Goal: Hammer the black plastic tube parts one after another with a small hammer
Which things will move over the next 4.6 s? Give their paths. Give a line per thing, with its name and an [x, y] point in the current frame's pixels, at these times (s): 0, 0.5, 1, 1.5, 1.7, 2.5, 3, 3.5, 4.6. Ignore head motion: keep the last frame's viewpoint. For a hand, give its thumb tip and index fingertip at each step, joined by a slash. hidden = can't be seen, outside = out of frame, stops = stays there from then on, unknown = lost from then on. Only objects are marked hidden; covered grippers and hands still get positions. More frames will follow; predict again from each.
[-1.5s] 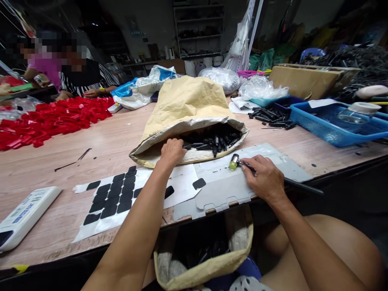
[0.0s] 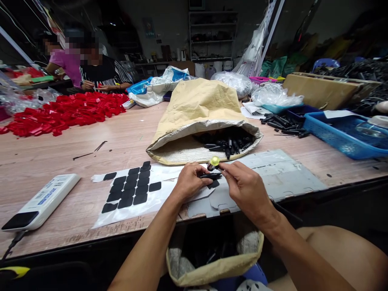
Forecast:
small hammer with yellow-tipped head and black handle: [214, 163] [237, 158] [259, 159] [259, 159] [259, 160] [259, 159] [260, 160] [218, 167] [256, 160]
black plastic tube part: [209, 176] [209, 177] [210, 175] [226, 242] hidden hidden hidden hidden hidden
black plastic tube part: hidden hidden hidden hidden hidden [199, 142] [208, 174] stops
left hand: [211, 181]/[210, 177] [208, 181]/[209, 177] [210, 179]/[208, 176] [220, 248]/[221, 245] [202, 245]/[204, 243] [196, 146]/[197, 140] [211, 178]/[212, 173] [210, 179]/[209, 174] [209, 179]/[209, 175]
right hand: [225, 173]/[216, 167] [250, 166]/[242, 158] [270, 165]/[265, 159] [269, 165]/[265, 159] [270, 165]/[265, 159] [270, 164]/[265, 159] [270, 164]/[265, 160] [231, 174]/[223, 166] [267, 164]/[260, 160]

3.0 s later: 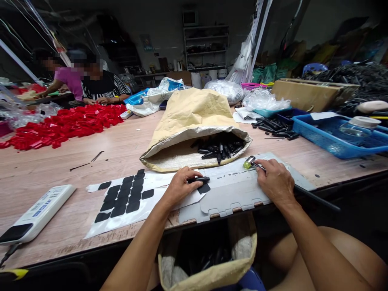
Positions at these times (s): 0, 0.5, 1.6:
small hammer with yellow-tipped head and black handle: [250, 163] [206, 172] [246, 164]
right hand: [259, 167]/[255, 163] [218, 178]/[210, 171] [256, 167]/[250, 163]

